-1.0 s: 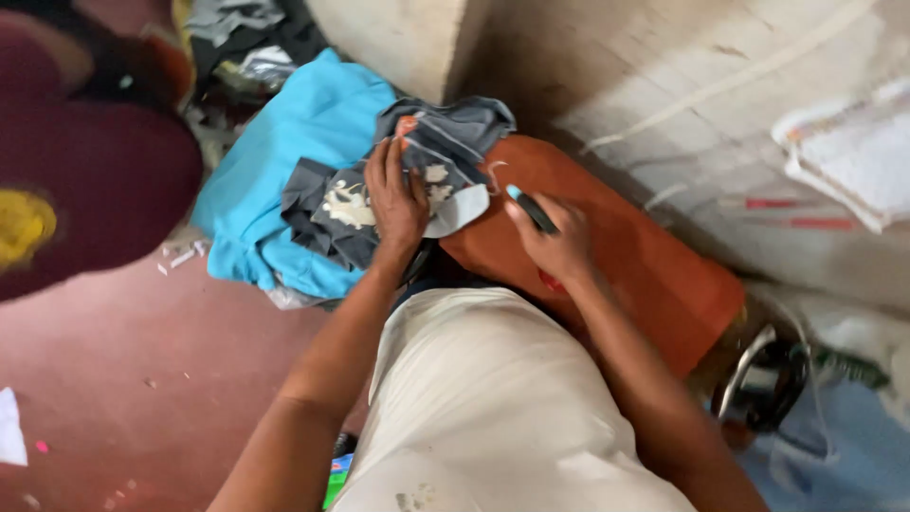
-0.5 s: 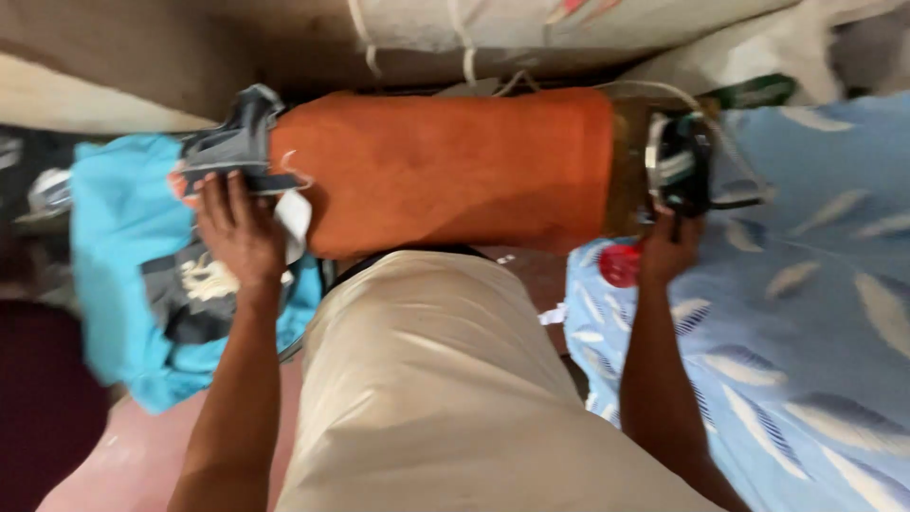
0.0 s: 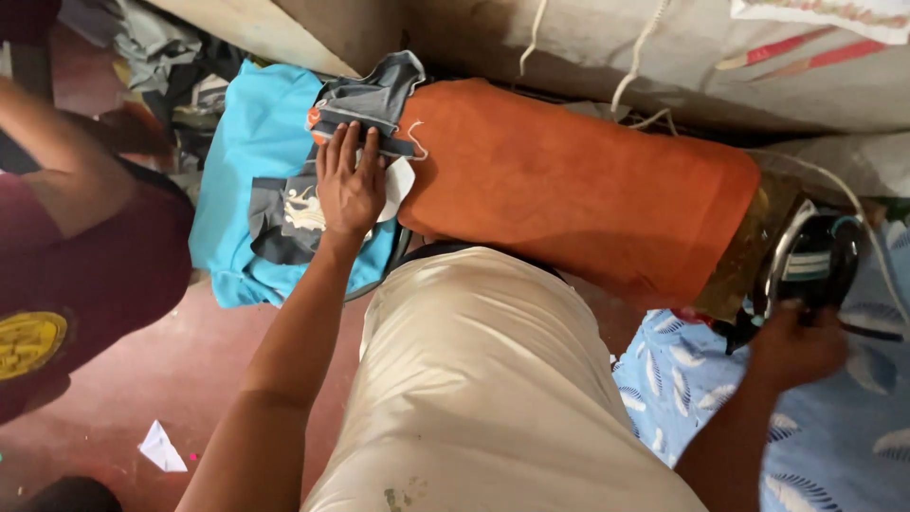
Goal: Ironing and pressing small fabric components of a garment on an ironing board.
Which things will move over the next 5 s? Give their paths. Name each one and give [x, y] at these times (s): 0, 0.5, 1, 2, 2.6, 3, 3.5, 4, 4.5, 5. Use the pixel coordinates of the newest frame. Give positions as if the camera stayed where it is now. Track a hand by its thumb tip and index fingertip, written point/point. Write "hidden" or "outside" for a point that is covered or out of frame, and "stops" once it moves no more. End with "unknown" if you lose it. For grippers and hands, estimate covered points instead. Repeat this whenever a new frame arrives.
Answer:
steel clothes iron with black handle: [810, 265] [815, 272] [582, 209] [365, 129] [350, 119] [366, 124] [310, 119] [361, 127] [342, 128] [311, 124]
dark grey embroidered garment: [330, 164] [322, 175] [300, 190] [278, 200] [271, 195] [275, 193] [272, 190] [296, 180] [284, 182] [250, 184]
left hand: [380, 157]/[374, 130] [397, 171]/[377, 133] [389, 184]/[363, 149] [398, 217]/[366, 174] [366, 201]/[326, 166] [313, 147]/[303, 142] [284, 146]/[313, 140] [301, 129]/[329, 144] [291, 138]/[321, 145] [266, 147]/[239, 131]
right hand: [792, 298]/[804, 311] [835, 229]/[847, 237] [575, 216]/[594, 180] [349, 132]/[347, 99] [333, 124]/[340, 96] [342, 129]/[351, 97] [296, 124]/[297, 91] [339, 133]/[348, 103] [322, 135]/[327, 104] [298, 131]/[304, 100]

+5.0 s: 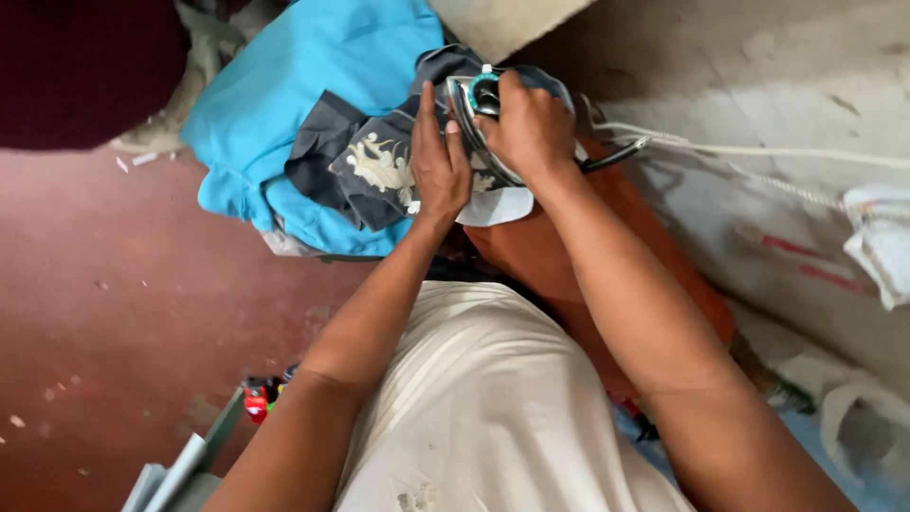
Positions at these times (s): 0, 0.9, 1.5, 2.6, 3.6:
steel clothes iron with black handle: [482, 117] [564, 191] [531, 150] [500, 132] [488, 121]
dark grey embroidered garment: [405, 145] [436, 143] [417, 147] [407, 147] [402, 147]
left hand: [450, 124]/[428, 88] [504, 160]/[510, 113] [486, 142]/[470, 94] [450, 148]/[450, 129] [445, 150]/[456, 149]
right hand: [478, 122]/[510, 102] [556, 202]/[579, 178] [529, 162]/[555, 145] [496, 139]/[523, 119] [484, 134]/[513, 113]

